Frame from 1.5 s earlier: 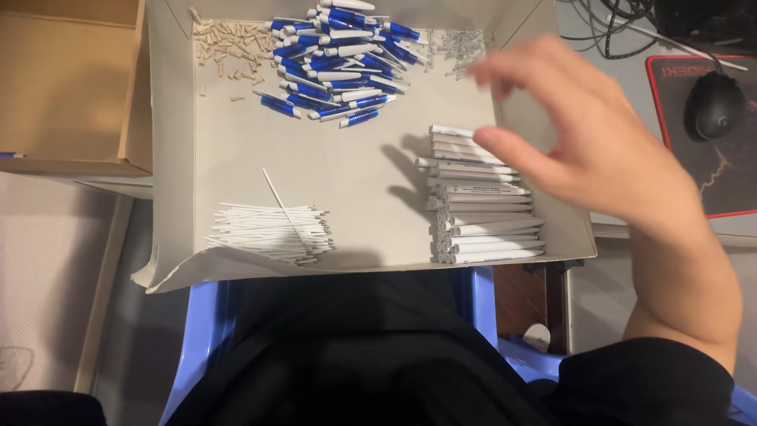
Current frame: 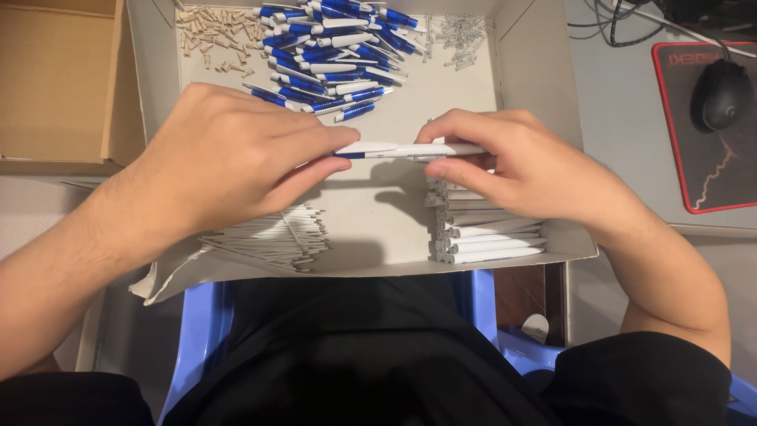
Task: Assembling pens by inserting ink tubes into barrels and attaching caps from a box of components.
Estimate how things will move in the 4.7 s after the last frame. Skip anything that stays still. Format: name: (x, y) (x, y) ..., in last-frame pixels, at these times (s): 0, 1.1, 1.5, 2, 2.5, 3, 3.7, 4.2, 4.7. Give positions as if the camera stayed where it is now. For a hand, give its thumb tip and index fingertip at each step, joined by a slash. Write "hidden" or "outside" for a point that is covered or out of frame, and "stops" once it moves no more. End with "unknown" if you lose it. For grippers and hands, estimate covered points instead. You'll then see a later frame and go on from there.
white pen barrel: (428, 150) (416, 160) (417, 162) (405, 158) (403, 168) (404, 178) stops
blue pen cap with white clip: (349, 154) (350, 169) (348, 170) (328, 164) (328, 174) (329, 184) stops
left hand: (341, 154)/(344, 144) (343, 174)/(327, 191) (351, 192)/(353, 156) (323, 161)/(261, 176) (325, 174)/(273, 188) (328, 191)/(287, 195) (330, 189)/(276, 198) (328, 185)/(267, 196) (330, 188)/(266, 197)
right hand: (431, 171)/(423, 156) (439, 162)/(436, 167) (440, 161)/(436, 172) (448, 156)/(438, 166) (437, 176)/(435, 171) (437, 171)/(435, 179) (437, 177)/(427, 178) (436, 188)/(434, 175) (438, 184)/(432, 179)

